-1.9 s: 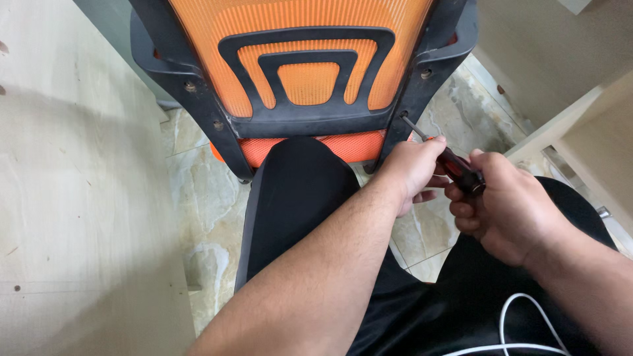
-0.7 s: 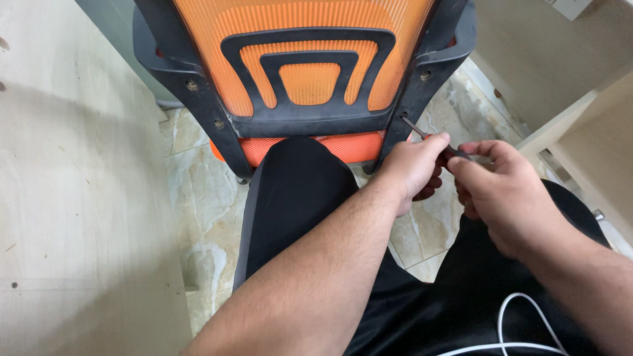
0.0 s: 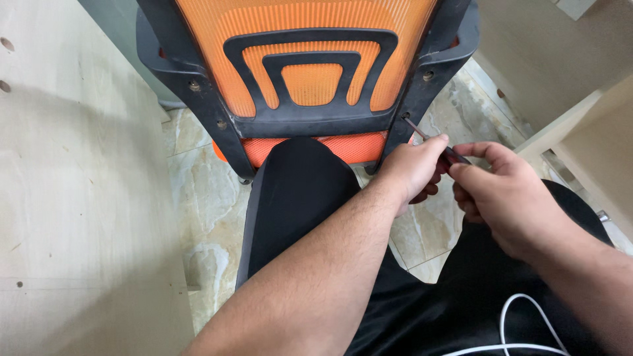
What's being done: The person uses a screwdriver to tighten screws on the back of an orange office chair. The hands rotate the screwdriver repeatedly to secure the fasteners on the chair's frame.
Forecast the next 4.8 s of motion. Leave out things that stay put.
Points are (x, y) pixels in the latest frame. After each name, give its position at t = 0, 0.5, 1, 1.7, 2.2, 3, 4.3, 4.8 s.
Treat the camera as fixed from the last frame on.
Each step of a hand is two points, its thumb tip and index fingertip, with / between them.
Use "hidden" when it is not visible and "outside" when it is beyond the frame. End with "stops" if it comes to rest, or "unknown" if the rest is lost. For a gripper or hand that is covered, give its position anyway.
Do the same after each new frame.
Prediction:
right hand: (456, 167)/(452, 158) (455, 182)/(456, 158) (458, 179)/(469, 158) (465, 155)/(452, 159) (462, 164)/(455, 158) (469, 155)/(450, 168) (457, 166)/(454, 155) (463, 159)/(450, 159)

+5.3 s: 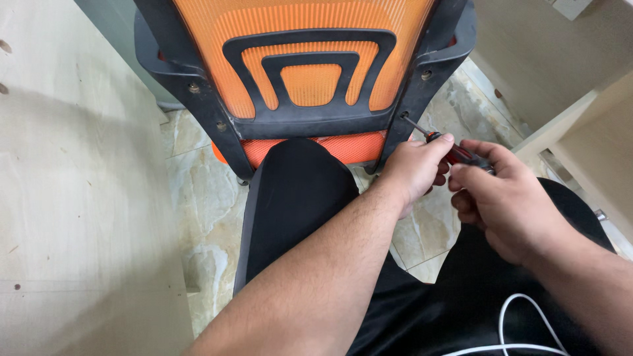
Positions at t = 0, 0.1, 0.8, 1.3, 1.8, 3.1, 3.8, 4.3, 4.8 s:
left hand: (452, 136)/(453, 157) (450, 138)/(451, 157) (451, 141)/(451, 166) (452, 141)/(450, 167) (448, 144)/(447, 169) (449, 145)/(451, 163) (454, 148)/(453, 171) (453, 147)/(461, 168) (445, 142)/(451, 159)
right hand: (456, 171)/(455, 150) (472, 155)/(452, 167) (458, 179)/(457, 158) (459, 180)/(459, 152) (459, 171)/(450, 163) (467, 154)/(447, 165) (458, 185)/(473, 155) (451, 184)/(463, 159) (466, 156)/(450, 163)

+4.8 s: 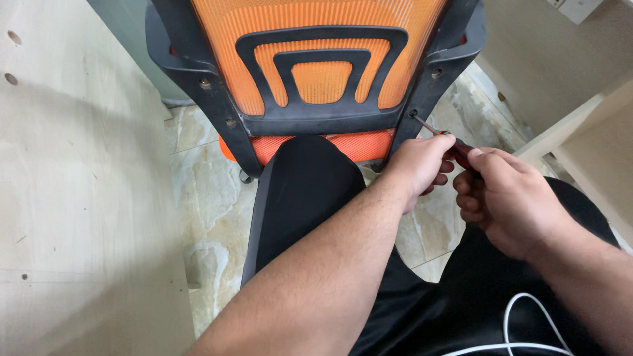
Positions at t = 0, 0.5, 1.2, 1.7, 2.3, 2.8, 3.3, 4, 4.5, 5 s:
left hand: (450, 139)/(455, 156) (453, 137)/(458, 158) (458, 140)/(461, 165) (457, 144)/(460, 169) (461, 143)/(460, 165) (460, 141)/(462, 163) (453, 135)/(458, 158) (458, 141)/(458, 165) (460, 142)/(454, 166) (462, 137)/(456, 160)
right hand: (471, 154)/(455, 161) (477, 156)/(453, 169) (467, 182)/(484, 152) (462, 175)/(476, 158) (463, 179)/(475, 158) (466, 160)/(456, 155) (471, 154)/(445, 163) (464, 186)/(480, 156) (463, 182)/(477, 148) (464, 181)/(487, 152)

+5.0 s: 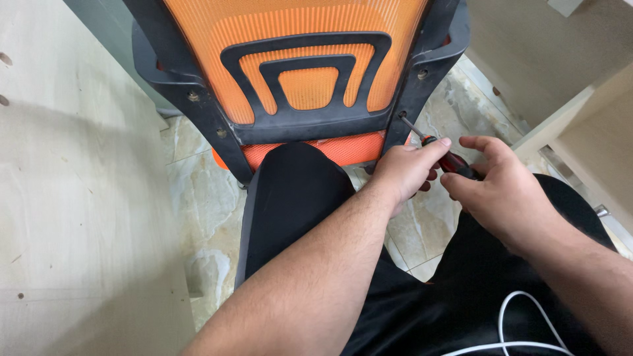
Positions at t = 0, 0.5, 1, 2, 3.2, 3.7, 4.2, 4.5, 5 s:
right hand: (452, 184)/(473, 154) (451, 183)/(467, 155) (447, 170)/(457, 146) (459, 154)/(438, 167) (448, 181)/(458, 168) (447, 186)/(461, 167) (452, 172)/(446, 163) (441, 177)/(442, 159) (458, 169)/(445, 174)

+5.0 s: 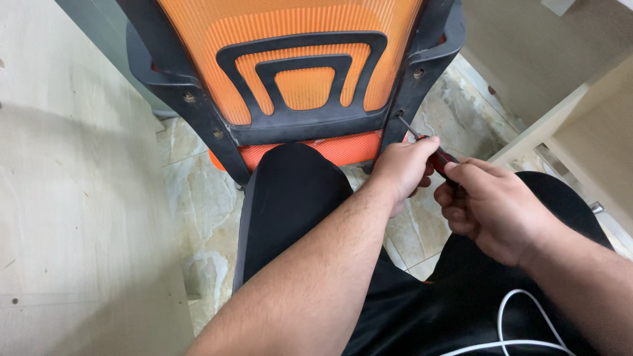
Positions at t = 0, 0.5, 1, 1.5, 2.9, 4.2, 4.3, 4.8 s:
left hand: (437, 138)/(439, 161) (442, 137)/(445, 162) (442, 137)/(448, 158) (441, 140)/(432, 172) (437, 144)/(438, 162) (437, 147)/(438, 169) (437, 146)/(438, 167) (441, 144)/(441, 165)
right hand: (455, 170)/(442, 174) (453, 169)/(442, 179) (445, 163)/(426, 173) (449, 177)/(444, 174) (445, 185)/(460, 162) (445, 181)/(449, 171) (440, 179)/(448, 171) (445, 167)/(438, 163)

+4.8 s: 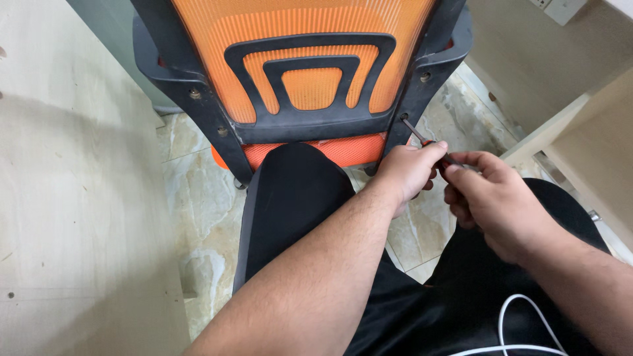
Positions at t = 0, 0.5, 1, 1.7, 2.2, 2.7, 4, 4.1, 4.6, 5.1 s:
right hand: (450, 167)/(442, 162) (456, 159)/(441, 167) (459, 161)/(439, 172) (450, 188)/(464, 161) (453, 171)/(448, 164) (448, 170)/(429, 169) (458, 169)/(447, 164) (457, 170)/(434, 169) (459, 170)/(447, 164) (450, 171)/(446, 160)

